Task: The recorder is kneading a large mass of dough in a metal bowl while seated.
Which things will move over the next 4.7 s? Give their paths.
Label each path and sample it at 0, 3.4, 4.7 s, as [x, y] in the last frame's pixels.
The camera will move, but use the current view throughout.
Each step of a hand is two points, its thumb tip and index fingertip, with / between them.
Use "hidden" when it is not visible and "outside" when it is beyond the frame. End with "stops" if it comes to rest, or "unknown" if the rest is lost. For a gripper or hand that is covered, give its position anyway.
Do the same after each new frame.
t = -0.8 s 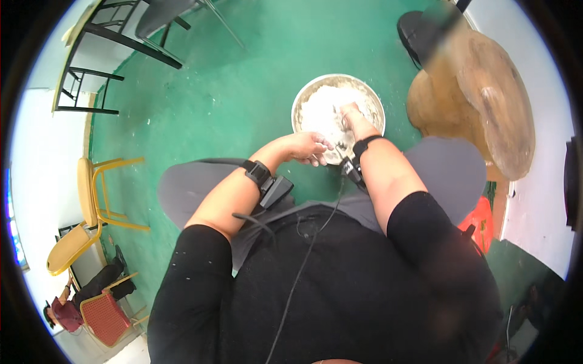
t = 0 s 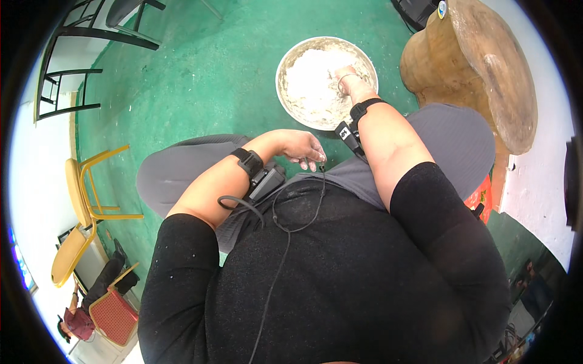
large round metal bowl: [326, 84] [326, 84] [314, 81]
left hand: [321, 159]/[323, 161] [542, 254]/[542, 218] [283, 84]/[286, 86]
right hand: [332, 68]/[332, 71] [336, 62]/[339, 58] [342, 78]/[343, 70]

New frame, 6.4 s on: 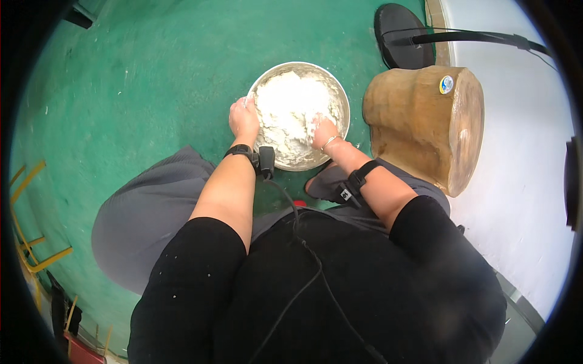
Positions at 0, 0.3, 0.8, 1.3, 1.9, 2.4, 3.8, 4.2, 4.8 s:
left hand: [248, 101]/[242, 102] [250, 99]/[243, 100] [249, 97]/[244, 97] [240, 107]/[236, 105] [242, 105]/[241, 107] [239, 108]/[239, 111] [242, 113]/[238, 109] [246, 124]/[244, 122] [248, 129]/[241, 125]
right hand: [304, 135]/[304, 122] [303, 139]/[299, 131] [307, 123]/[308, 111] [314, 125]/[315, 113] [293, 128]/[292, 122] [287, 123]/[287, 118] [298, 138]/[303, 128] [295, 117]/[295, 111] [277, 126]/[277, 125]

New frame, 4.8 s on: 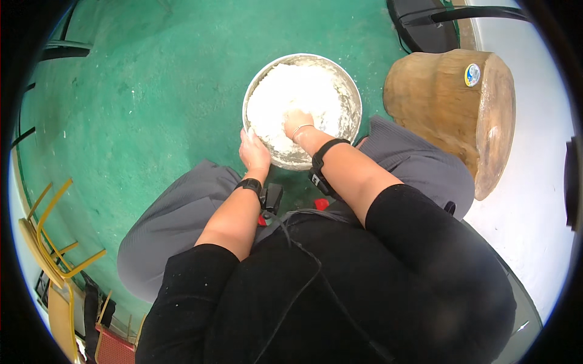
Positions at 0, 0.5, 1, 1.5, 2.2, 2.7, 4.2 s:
large round metal bowl: [302, 111] [306, 105] [301, 113] [314, 114] [291, 106] [295, 116] [294, 117]
left hand: [254, 132]/[247, 128] [253, 124]/[252, 117] [276, 142]/[278, 141] [262, 98]/[260, 92] [243, 131]/[244, 129] [238, 118]/[238, 119] [238, 121]/[236, 121]
right hand: [286, 124]/[287, 123] [300, 125]/[298, 117] [313, 139]/[321, 129] [318, 127]/[322, 123] [293, 127]/[295, 125] [297, 132]/[293, 131] [292, 120]/[289, 112]

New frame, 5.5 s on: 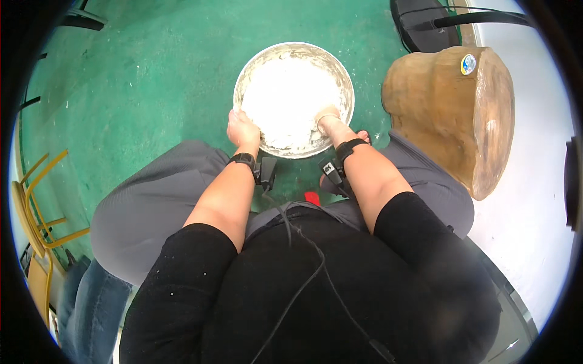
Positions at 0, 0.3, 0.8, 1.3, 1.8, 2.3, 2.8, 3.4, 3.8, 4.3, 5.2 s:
large round metal bowl: [294, 100] [297, 95] [297, 100] [297, 98] [301, 95] [302, 99] [317, 90] [298, 101] stops
mass of white dough: [290, 97] [292, 91] [290, 93] [290, 89] [296, 91] [295, 92] [309, 81] [294, 96] [291, 92] stops
left hand: [240, 110]/[239, 110] [245, 110]/[246, 110] [243, 116]/[243, 117] [245, 112]/[242, 113] [250, 117]/[253, 121] [243, 84]/[240, 79] [261, 93]/[262, 92] [246, 115]/[240, 109] [248, 112]/[245, 108] [246, 104]/[236, 101] [277, 91]/[279, 87]
right hand: [318, 117]/[319, 113] [306, 109]/[307, 108] [286, 113]/[288, 112] [290, 114]/[290, 108] [312, 139]/[313, 133] [313, 125]/[315, 122] [317, 99]/[315, 96] [293, 122]/[295, 116] [296, 109]/[297, 107] [316, 100]/[317, 93] [315, 76]/[302, 75]

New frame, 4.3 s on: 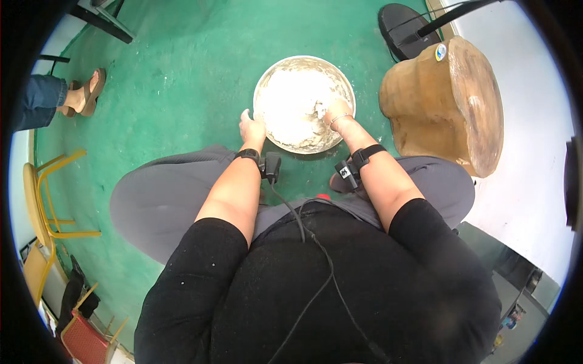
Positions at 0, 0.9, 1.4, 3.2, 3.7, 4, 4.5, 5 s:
left hand: [259, 114]/[250, 112] [286, 99]/[288, 97] [303, 85]/[317, 92] [296, 121]/[294, 102] [293, 106]/[296, 92] [288, 90]/[277, 78] [279, 70]/[284, 78] [273, 70]/[299, 89]
right hand: [320, 109]/[321, 104] [317, 85]/[307, 87] [302, 79]/[306, 71] [312, 140]/[313, 137] [319, 124]/[318, 122] [290, 110]/[291, 102] [295, 100]/[295, 89] [305, 87]/[306, 79]

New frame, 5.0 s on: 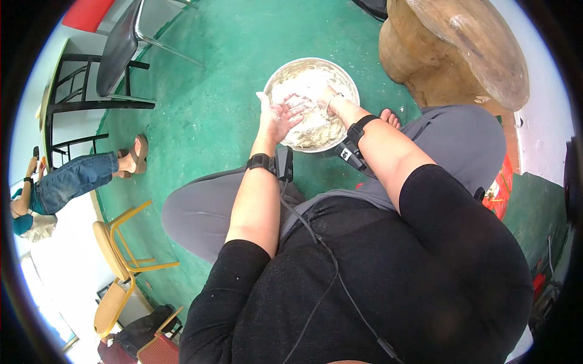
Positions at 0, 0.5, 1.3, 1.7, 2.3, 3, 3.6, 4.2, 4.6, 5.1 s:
mass of white dough: [308, 98] [304, 100] [306, 101] [307, 106] [316, 106] [308, 101] stops
left hand: [258, 91]/[296, 95] [253, 97]/[291, 97] [245, 113]/[261, 110] [245, 120]/[258, 117] [274, 102]/[271, 98] [300, 104]/[298, 103] [317, 111]/[308, 106] [305, 109]/[301, 105] [315, 118]/[311, 110] [305, 106]/[308, 105]
right hand: [302, 89]/[302, 82] [303, 83]/[299, 82] [330, 113]/[330, 104] [321, 132]/[321, 132] [320, 123]/[324, 125] [329, 119]/[330, 115] [323, 120]/[324, 115] [323, 114]/[323, 110] [324, 116]/[324, 111] [317, 113]/[318, 111]

